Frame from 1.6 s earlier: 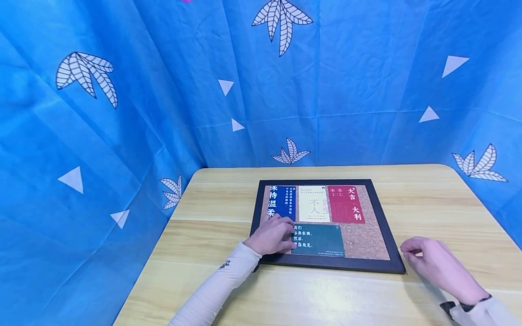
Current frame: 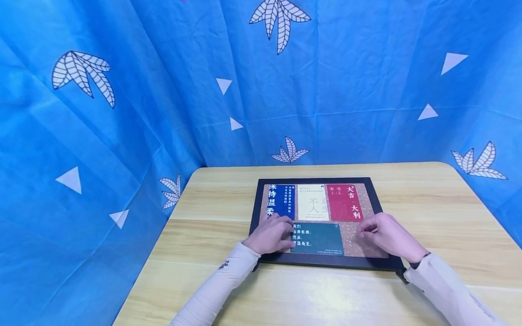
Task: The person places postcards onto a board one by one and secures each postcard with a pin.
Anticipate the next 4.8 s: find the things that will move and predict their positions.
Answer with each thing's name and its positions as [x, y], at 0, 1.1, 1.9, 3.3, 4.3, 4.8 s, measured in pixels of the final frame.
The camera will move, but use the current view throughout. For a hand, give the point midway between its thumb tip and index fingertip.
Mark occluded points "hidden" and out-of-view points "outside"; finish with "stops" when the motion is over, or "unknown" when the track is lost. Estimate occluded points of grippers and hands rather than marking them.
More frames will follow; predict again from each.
small push pin: [359, 233] [340, 225] [336, 223] hidden [336, 224] [335, 224]
right hand: [357, 237] [340, 228] [334, 228] [332, 227] [335, 230] [336, 230]

